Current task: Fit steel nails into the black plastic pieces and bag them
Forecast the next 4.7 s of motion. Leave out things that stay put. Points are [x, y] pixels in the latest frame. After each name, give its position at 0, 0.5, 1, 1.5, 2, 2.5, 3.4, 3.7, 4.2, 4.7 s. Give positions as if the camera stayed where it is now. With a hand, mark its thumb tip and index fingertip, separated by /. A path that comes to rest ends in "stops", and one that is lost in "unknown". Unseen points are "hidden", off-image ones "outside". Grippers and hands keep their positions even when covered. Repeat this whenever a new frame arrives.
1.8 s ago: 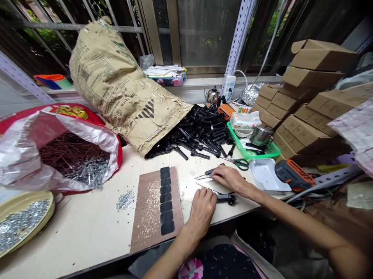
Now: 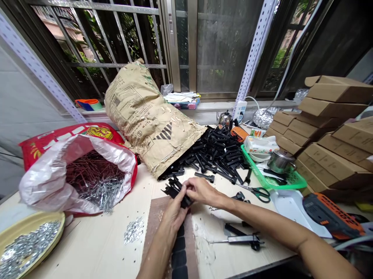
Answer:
bunch of black plastic pieces: [177, 192] [173, 196] [170, 206] [168, 208] [151, 215] [56, 278] [69, 266] [60, 271] [51, 278] [82, 255]
left hand: [187, 187]/[187, 185] [183, 187]/[180, 196] [180, 194]/[180, 201] [179, 203]/[177, 202] [162, 209]/[162, 202] [83, 262]/[85, 259] [89, 259]/[86, 255] [86, 260]/[86, 254] [76, 267]/[78, 261] [95, 256]/[90, 252]
right hand: [187, 188]/[184, 188] [198, 164]/[197, 161] [199, 165]/[199, 159] [200, 182]/[197, 176] [172, 193]/[171, 189] [106, 201]/[107, 203] [92, 227]/[99, 223] [93, 216]/[85, 210] [97, 199]/[97, 199] [82, 213]/[71, 211]

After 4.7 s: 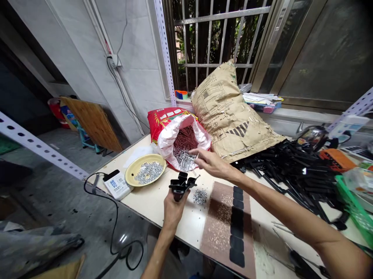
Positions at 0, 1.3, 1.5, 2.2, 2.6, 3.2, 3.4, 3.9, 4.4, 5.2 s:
bunch of black plastic pieces: [181, 186] [178, 187] [183, 185] [178, 188] [175, 188] [180, 182] [179, 182] [169, 185] [166, 186] [177, 184]
left hand: [189, 191]/[183, 187] [182, 192]/[177, 188] [185, 190]/[181, 185] [180, 192]/[177, 188] [180, 192]/[175, 188] [189, 187]/[183, 181] [188, 187]/[182, 180] [178, 188]/[172, 185] [175, 189]/[172, 186] [184, 189]/[178, 184]
right hand: [196, 161]/[189, 157] [205, 164]/[204, 165] [205, 166]/[201, 165] [187, 160]/[187, 160] [181, 159]/[179, 161] [189, 169]/[189, 170] [190, 166]/[189, 161] [184, 163]/[182, 164] [184, 164]/[182, 165] [186, 157]/[188, 146]

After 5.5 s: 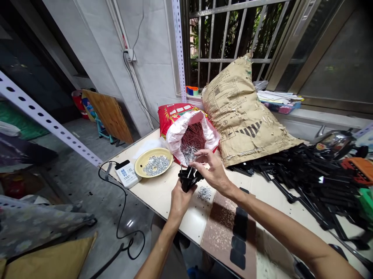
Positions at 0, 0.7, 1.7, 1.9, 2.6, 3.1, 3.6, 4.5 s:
bunch of black plastic pieces: [189, 178] [201, 174] [212, 175] [213, 176] [195, 167] [193, 169] [190, 168] [198, 170]
left hand: [196, 185]/[189, 176] [210, 181]/[205, 173] [233, 186]/[226, 176] [234, 187]/[226, 175] [217, 174]/[210, 169] [210, 172]/[204, 171] [209, 173]/[204, 172] [217, 175]/[215, 172]
right hand: [194, 165]/[196, 155] [216, 179]/[203, 173] [225, 184]/[223, 167] [230, 184]/[227, 167] [243, 185]/[238, 167] [242, 186]/[236, 170] [246, 187]/[238, 173] [252, 186]/[243, 173]

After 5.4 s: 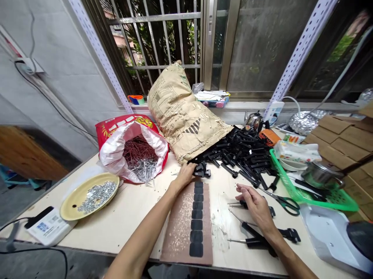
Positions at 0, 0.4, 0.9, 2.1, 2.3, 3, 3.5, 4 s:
black plastic piece with nail: hidden hidden hidden [194, 218] [193, 217] [203, 218] stops
left hand: [198, 177]/[198, 168] [201, 172]/[202, 159] [215, 211]/[227, 194] [158, 214]/[161, 213] [165, 218]/[168, 216] [175, 215]/[177, 211] [177, 214]/[178, 211] [178, 213]/[179, 212]
right hand: [244, 190]/[238, 186] [242, 182]/[235, 179] unknown

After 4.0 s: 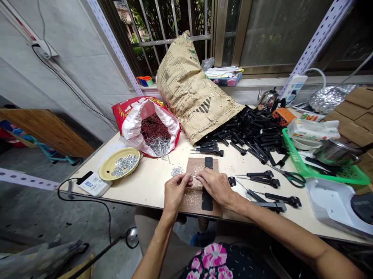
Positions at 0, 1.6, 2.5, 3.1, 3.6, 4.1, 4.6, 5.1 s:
black plastic piece with nail: [211, 179] [222, 181] [225, 187] [227, 187] [234, 183] hidden hidden hidden
black plastic piece with nail: hidden hidden hidden hidden hidden hidden [206, 149] [204, 163]
left hand: [191, 175]/[191, 176] [195, 185]/[194, 173] [195, 185]/[194, 173] [195, 185]/[195, 173] [195, 185]/[195, 173] [192, 185]/[192, 175] [169, 174]/[171, 173] [170, 173]/[173, 173]
right hand: [198, 178]/[199, 178] [212, 180]/[215, 184] [216, 186]/[218, 191] [215, 189]/[217, 191] [226, 182]/[225, 185] [208, 154]/[209, 155] [200, 148]/[199, 149] [196, 164]/[190, 162]

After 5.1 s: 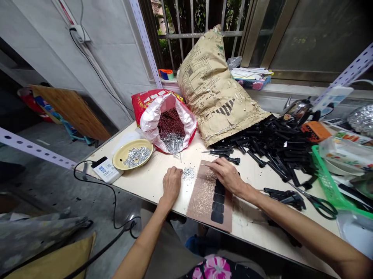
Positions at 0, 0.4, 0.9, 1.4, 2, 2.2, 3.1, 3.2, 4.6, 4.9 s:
black plastic piece with nail: [221, 170] [216, 178] [221, 181] [223, 185] [223, 187] [224, 187] [241, 180] hidden hidden hidden
left hand: [182, 172]/[184, 173] [190, 172]/[190, 172] [196, 174]/[196, 173] [199, 176]/[199, 175] [202, 178]/[201, 178] [203, 178]/[203, 178] [208, 188]/[207, 175] [207, 188]/[207, 176] [181, 174]/[181, 170] [184, 169]/[185, 169]
right hand: [213, 169]/[206, 165] [202, 177]/[198, 175] [207, 177]/[206, 177] [209, 180]/[209, 180] [209, 182]/[210, 184] [210, 183]/[210, 183] [229, 175]/[229, 180] unknown

